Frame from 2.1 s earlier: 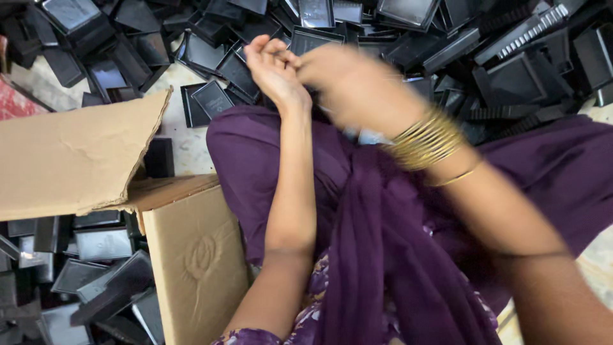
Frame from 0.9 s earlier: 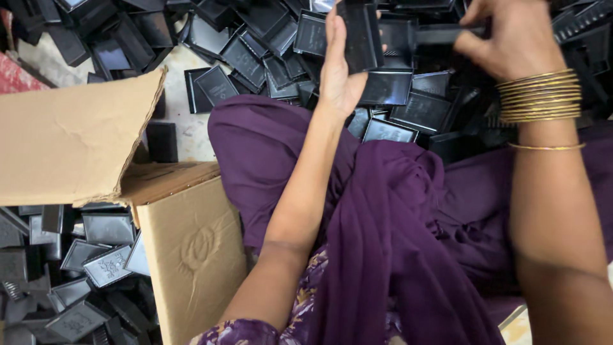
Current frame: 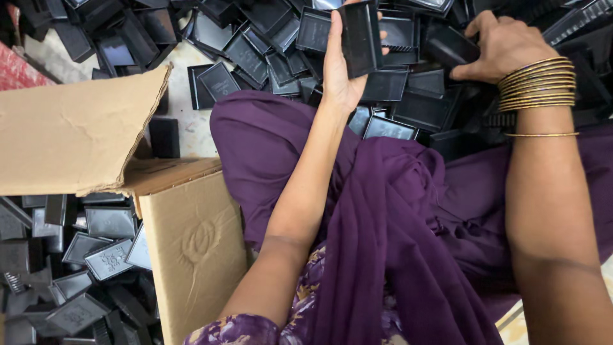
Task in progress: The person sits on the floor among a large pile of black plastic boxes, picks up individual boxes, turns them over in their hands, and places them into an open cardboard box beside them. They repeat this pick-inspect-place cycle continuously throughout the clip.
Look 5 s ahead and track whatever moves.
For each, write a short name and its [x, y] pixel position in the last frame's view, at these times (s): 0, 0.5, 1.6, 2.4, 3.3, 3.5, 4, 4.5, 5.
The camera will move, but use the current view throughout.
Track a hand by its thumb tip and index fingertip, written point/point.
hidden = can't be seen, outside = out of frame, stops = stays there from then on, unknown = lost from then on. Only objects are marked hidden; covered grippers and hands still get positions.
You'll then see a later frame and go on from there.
black plastic box half: [361, 38] [370, 35] [363, 37] [348, 62] hidden hidden hidden hidden hidden
black plastic box half: [450, 46] [395, 34] [382, 33] [356, 55] [68, 303] stops
black plastic box half: hidden hidden hidden hidden [337, 27] [337, 27] [336, 25] [328, 26] [326, 20]
black plastic box lid: hidden hidden hidden hidden hidden hidden outside outside [356, 20]
left hand: [331, 17]/[363, 2] [395, 28]/[381, 2] [344, 23]/[364, 0] [314, 20]/[333, 36] [266, 31]/[283, 21] [291, 12]/[302, 4] [322, 5]/outside [317, 1]/outside [337, 8]/outside
right hand: [456, 77]/[477, 36] [397, 65]/[424, 41] [373, 73]/[397, 11] [371, 80]/[379, 53] [351, 58]/[365, 25] [362, 54]/[377, 39] outside outside/[434, 1] [353, 60]/[372, 15]

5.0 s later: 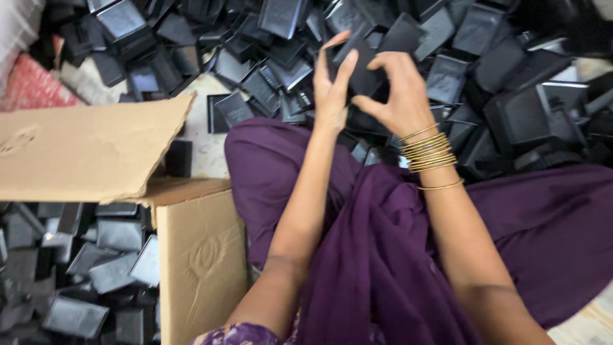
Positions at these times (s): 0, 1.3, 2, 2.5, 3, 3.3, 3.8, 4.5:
black plastic box half: [335, 63] [345, 70] [335, 83] hidden hidden hidden hidden hidden
black plastic box lid: [362, 65] [356, 66] [342, 78] [233, 176] [117, 281] stops
black plastic box half: hidden hidden hidden hidden hidden [397, 55] [348, 66] [354, 68]
left hand: [345, 55]/[342, 34] [314, 56]/[338, 41] [266, 72]/[307, 66] [280, 65]/[296, 58] [332, 50]/[328, 36] [315, 52]/[339, 44] [334, 53]/[337, 41] [320, 55]/[340, 43]
right hand: [358, 99]/[376, 63] [349, 96]/[371, 56] [339, 89]/[337, 75] [361, 102]/[359, 77] [375, 79]/[380, 66] [402, 56]/[417, 36] [349, 96]/[357, 62] [348, 94]/[361, 54]

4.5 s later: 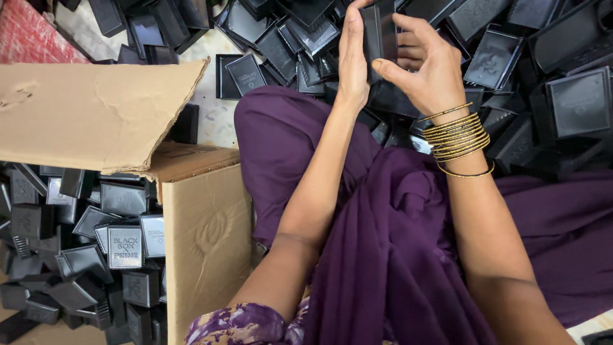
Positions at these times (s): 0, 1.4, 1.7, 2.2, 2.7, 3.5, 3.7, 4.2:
black plastic box half: [371, 40] [357, 60] hidden hidden hidden hidden hidden hidden
black plastic box half: [385, 34] [375, 46] [247, 143] [85, 267] stops
black plastic box half: hidden hidden hidden hidden hidden [392, 17] [388, 41] [373, 35]
black plastic box half: hidden hidden hidden hidden [425, 11] [422, 19] [412, 27] [391, 31]
left hand: [349, 15]/[373, 3] [281, 33]/[333, 26] [263, 47]/[299, 20] [296, 24]/[315, 18] [427, 29]/outside [389, 30]/[393, 4] [361, 17]/outside [356, 17]/outside
right hand: [377, 66]/[397, 18] [371, 70]/[380, 42] [225, 125]/[212, 89] outside outside [415, 53]/[449, 1] [400, 54]/[437, 0] [379, 64]/[406, 8]

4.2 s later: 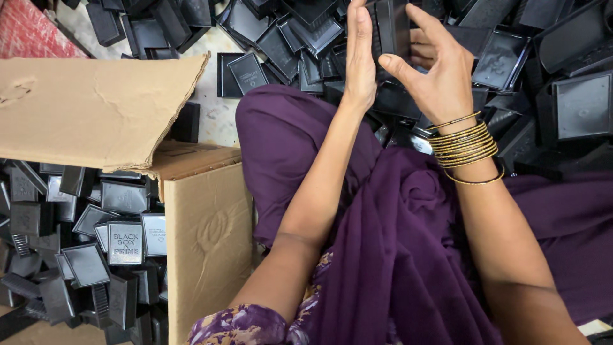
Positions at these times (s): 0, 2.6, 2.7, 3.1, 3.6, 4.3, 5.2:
ribbed black plastic box half: hidden hidden hidden [450, 50] [468, 61] [434, 30] [389, 59]
black plastic box lid: hidden hidden hidden hidden [554, 45] [459, 27] [390, 69]
left hand: [359, 16]/outside [403, 36]/outside [405, 40]/outside [416, 56]/[415, 34] [460, 82]/[468, 34] [431, 46]/outside [347, 24]/[368, 52]

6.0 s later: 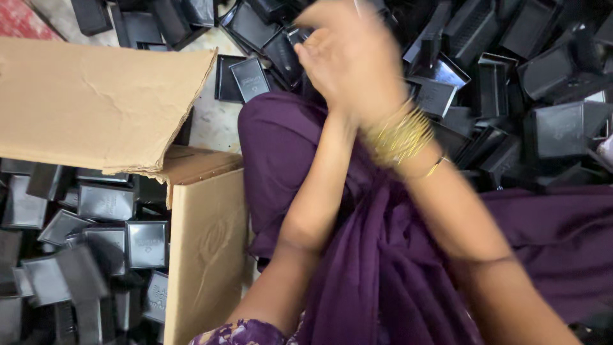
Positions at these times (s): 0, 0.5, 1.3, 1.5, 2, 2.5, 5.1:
black plastic box lid: [235, 151] [40, 231] stops
black plastic box half: hidden [390, 34] [383, 59] [374, 60] [395, 66] [407, 68] hidden
black plastic box lid: hidden hidden [420, 92] [423, 93] [412, 57] [407, 63] [85, 262]
left hand: [303, 44]/[326, 33] [411, 59]/[397, 51] [342, 28]/[385, 32] [340, 28]/[385, 32] [376, 35]/[399, 23] [374, 41]/[401, 25] [289, 29]/[310, 10]

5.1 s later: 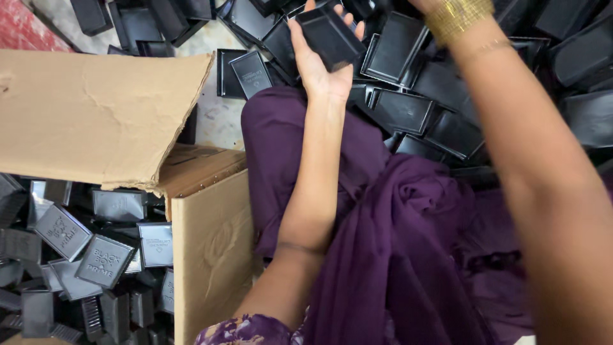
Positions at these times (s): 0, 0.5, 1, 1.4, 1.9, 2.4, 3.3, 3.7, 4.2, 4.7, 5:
black plastic box half: [329, 36] [382, 50] [392, 56] [395, 57] [401, 61] [413, 64] [322, 96] hidden hidden hidden hidden
black plastic box half: hidden [508, 58] [486, 65] [481, 61] [492, 49] [433, 63] [329, 90] hidden hidden hidden hidden
black plastic box half: hidden hidden hidden hidden hidden hidden hidden hidden [383, 45] [375, 32] [413, 57]
black plastic box half: hidden hidden hidden hidden hidden hidden hidden hidden [449, 87] [451, 65] [447, 63]
left hand: [290, 21]/outside [354, 16]/[392, 5] [366, 22]/[407, 5] [367, 23]/[409, 5] [377, 26]/[414, 8] [402, 40]/[428, 27] [261, 30]/[314, 7] [343, 15]/[358, 20] [402, 67]/[396, 52] [378, 49]/outside [407, 39]/[420, 13]

